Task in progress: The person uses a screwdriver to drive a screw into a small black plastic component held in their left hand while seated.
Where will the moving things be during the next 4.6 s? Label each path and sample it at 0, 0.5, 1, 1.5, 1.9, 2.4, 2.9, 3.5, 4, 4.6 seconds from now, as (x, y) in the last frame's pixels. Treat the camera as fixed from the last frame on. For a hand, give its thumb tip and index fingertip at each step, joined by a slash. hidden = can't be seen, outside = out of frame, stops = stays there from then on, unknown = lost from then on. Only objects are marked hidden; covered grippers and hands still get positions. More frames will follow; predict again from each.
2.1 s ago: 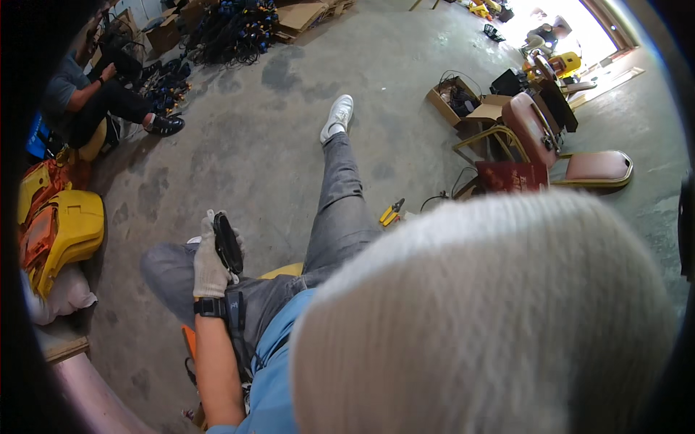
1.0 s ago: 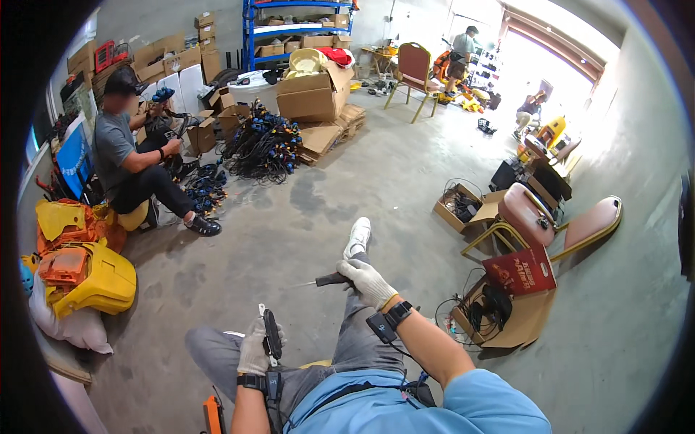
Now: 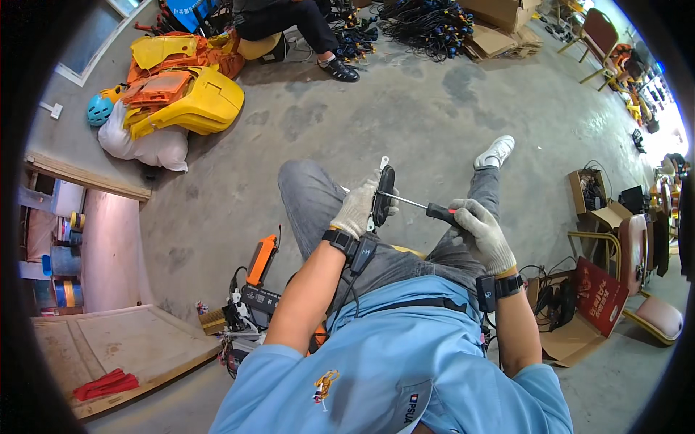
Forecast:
left hand: (373, 170)/(390, 182) (374, 171)/(387, 178) (378, 173)/(384, 174) (378, 173)/(388, 179) (389, 168)/(397, 168) (391, 167)/(399, 170) (388, 169)/(397, 173) (390, 169)/(397, 172) (388, 170)/(396, 171) (389, 167)/(399, 176)
right hand: (459, 210)/(450, 207) (465, 203)/(453, 208) (462, 208)/(453, 214) (464, 206)/(455, 204) (468, 204)/(458, 205) (472, 204)/(460, 207) (471, 205)/(461, 203) (470, 206)/(457, 213) (468, 208)/(455, 210) (471, 202)/(461, 202)

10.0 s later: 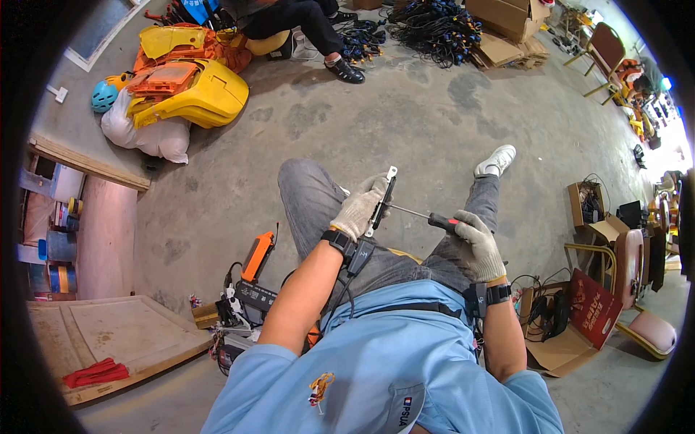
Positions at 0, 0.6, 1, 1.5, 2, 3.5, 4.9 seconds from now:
left hand: (383, 177)/(391, 183) (383, 178)/(388, 181) (383, 179)/(387, 182) (364, 168)/(384, 178) (371, 167)/(390, 181) (379, 181)/(388, 178) (385, 194)/(387, 189)

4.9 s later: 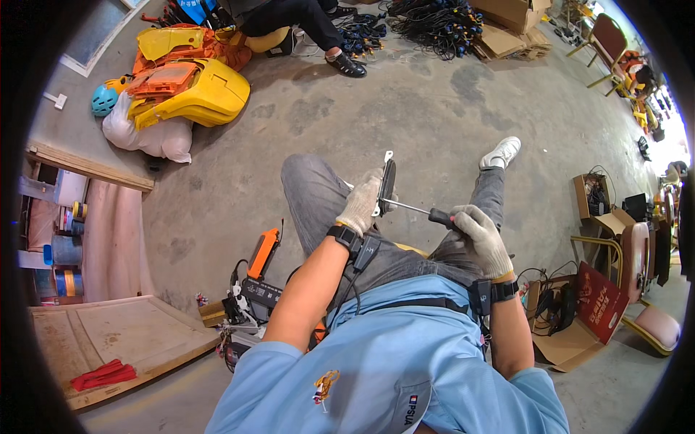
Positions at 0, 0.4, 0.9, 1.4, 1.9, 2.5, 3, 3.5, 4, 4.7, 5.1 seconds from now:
screwdriver with black and red handle: (432, 214) (430, 214) (432, 213) (430, 214) (432, 213) (429, 211) (442, 209) (443, 204) (448, 208) (437, 209) (436, 210)
left hand: (388, 188)/(390, 183) (377, 174)/(385, 178) (377, 173)/(388, 178) (375, 175)/(386, 177) (379, 179)/(388, 176) (377, 173)/(387, 186) (389, 169)/(398, 175) (390, 168)/(399, 173) (394, 162)/(401, 187) (381, 173)/(389, 174) (392, 187)/(389, 181)
right hand: (459, 215)/(452, 213) (455, 217)/(451, 214) (458, 218)/(455, 211) (465, 210)/(456, 208) (463, 211)/(455, 209) (464, 201)/(452, 213) (472, 201)/(461, 205) (474, 198)/(465, 197) (480, 202)/(468, 198) (470, 210)/(465, 194) (470, 208)/(462, 198)

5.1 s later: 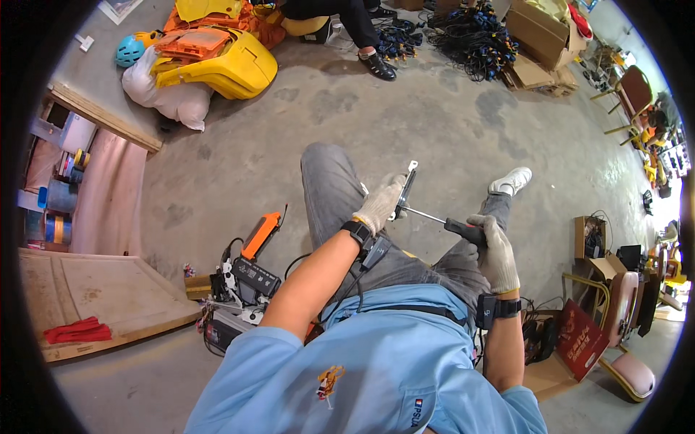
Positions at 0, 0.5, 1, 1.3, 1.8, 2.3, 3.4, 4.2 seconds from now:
left hand: (408, 193)/(405, 187) (401, 176)/(406, 178) (402, 177)/(405, 179) (403, 178)/(406, 179) (404, 179)/(405, 180) (404, 178)/(405, 179) (395, 165)/(411, 178) (409, 176)/(417, 187)

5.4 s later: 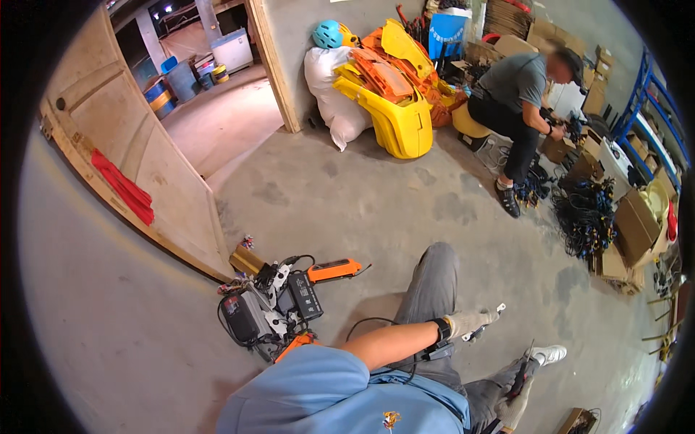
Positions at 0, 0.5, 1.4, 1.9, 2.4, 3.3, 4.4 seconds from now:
black plastic component with metal bracket: (483, 323) (478, 316) (477, 319) (485, 323) (484, 335) (471, 340) (467, 341)
screwdriver with black and red handle: (521, 374) (515, 363) (514, 370) (506, 345) (510, 338) (499, 338) (499, 340)
left hand: (497, 315)/(490, 321) (490, 310)/(482, 323) (486, 305)/(484, 315) (490, 310)/(490, 324) (496, 331)/(498, 327) (487, 331)/(479, 338) (485, 331)/(482, 332)
right hand: (531, 378)/(523, 375) (507, 373)/(509, 362) (516, 369)/(512, 365) (494, 346)/(496, 343) (500, 333)/(507, 327) (490, 335)/(489, 333) (486, 335)/(491, 331)

